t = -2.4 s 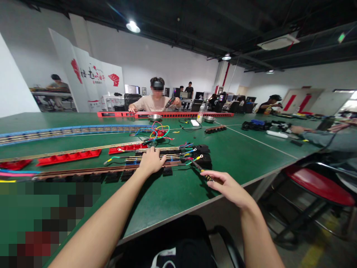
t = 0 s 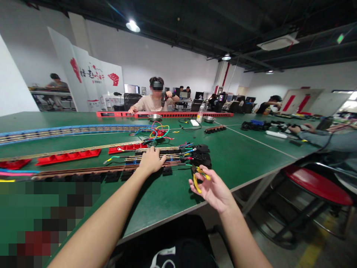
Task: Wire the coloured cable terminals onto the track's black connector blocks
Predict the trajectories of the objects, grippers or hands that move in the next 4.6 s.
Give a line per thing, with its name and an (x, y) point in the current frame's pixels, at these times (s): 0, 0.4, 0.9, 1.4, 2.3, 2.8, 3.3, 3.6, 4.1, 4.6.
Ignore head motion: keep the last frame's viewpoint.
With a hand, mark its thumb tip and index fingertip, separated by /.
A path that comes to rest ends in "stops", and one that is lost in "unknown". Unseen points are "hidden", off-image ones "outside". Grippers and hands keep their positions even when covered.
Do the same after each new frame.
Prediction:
yellow-handled pliers: (197, 175) (195, 184) (197, 181) (199, 170) (187, 171) (188, 172) (190, 170) (195, 173) (200, 170) (196, 166)
right hand: (201, 169)/(202, 168) (194, 175)/(196, 175) (200, 169)/(195, 177) (211, 160)/(198, 165) (183, 183)/(180, 172) (186, 183)/(182, 173) (188, 179)/(184, 172) (194, 172)/(191, 169) (196, 168)/(193, 167) (198, 162)/(193, 159)

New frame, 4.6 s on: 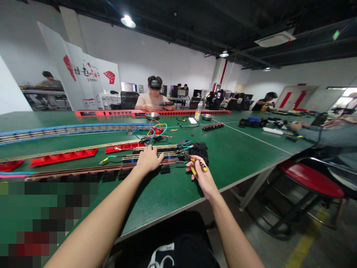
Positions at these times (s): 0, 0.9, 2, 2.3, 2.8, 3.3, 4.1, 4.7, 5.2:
yellow-handled pliers: (194, 164) (191, 162) (188, 162) (189, 164) (192, 164) (194, 163) (196, 157) (194, 151) (191, 153)
right hand: (196, 160)/(191, 157) (193, 158)/(189, 152) (185, 172)/(181, 160) (186, 172)/(181, 161) (189, 165)/(187, 159) (195, 160)/(193, 157) (196, 158)/(195, 153) (196, 141)/(193, 145) (192, 145)/(188, 144)

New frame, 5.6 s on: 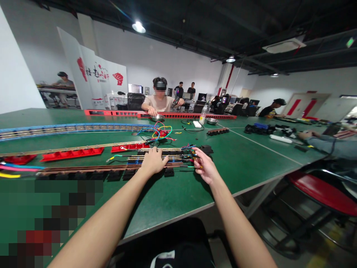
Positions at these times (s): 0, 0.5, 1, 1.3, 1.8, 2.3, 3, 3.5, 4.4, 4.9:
yellow-handled pliers: (195, 156) (190, 156) (188, 160) (187, 162) (188, 161) (198, 157) (200, 156) (196, 152) (188, 157) (188, 160)
black connector block with coloured wires: (206, 150) (205, 144) (204, 141) (202, 140) (205, 142) (206, 148) stops
right hand: (196, 151)/(193, 148) (189, 158)/(186, 155) (186, 162)/(183, 158) (184, 165)/(182, 158) (185, 162)/(184, 158) (197, 151)/(194, 153) (202, 153)/(197, 152) (197, 146)/(192, 148) (187, 161)/(183, 157) (185, 161)/(183, 158)

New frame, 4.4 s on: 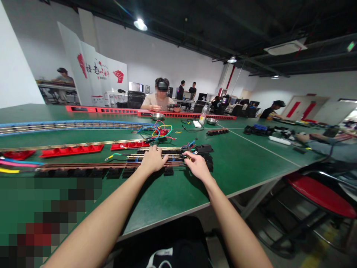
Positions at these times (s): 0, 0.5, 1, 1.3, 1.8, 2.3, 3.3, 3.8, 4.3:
yellow-handled pliers: (187, 156) (188, 159) (197, 155) (198, 156) (211, 175) (207, 173) (199, 176) (197, 177) (201, 183)
right hand: (186, 160)/(182, 157) (185, 160)/(182, 157) (199, 145)/(195, 148) (201, 145)/(197, 148) (217, 167)/(207, 165) (212, 167)/(202, 167) (202, 190)/(194, 185) (196, 188)/(191, 182) (198, 178)/(195, 173)

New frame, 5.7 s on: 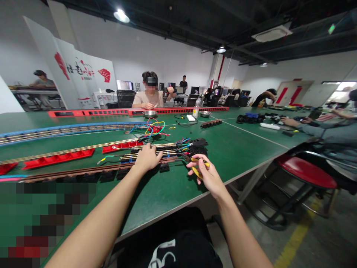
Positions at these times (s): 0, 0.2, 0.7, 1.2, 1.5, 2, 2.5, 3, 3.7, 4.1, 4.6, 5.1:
yellow-handled pliers: (195, 165) (193, 164) (192, 164) (193, 166) (192, 167) (188, 165) (183, 165) (185, 166) (194, 163) (197, 162) (194, 160) (193, 161)
right hand: (198, 158)/(193, 158) (197, 158)/(191, 157) (194, 160)/(189, 156) (194, 160)/(187, 157) (191, 163)/(185, 158) (183, 170)/(179, 159) (176, 178)/(175, 164) (179, 176)/(176, 171) (193, 160)/(189, 159) (195, 161)/(190, 158) (194, 159)/(189, 154) (190, 163)/(188, 154)

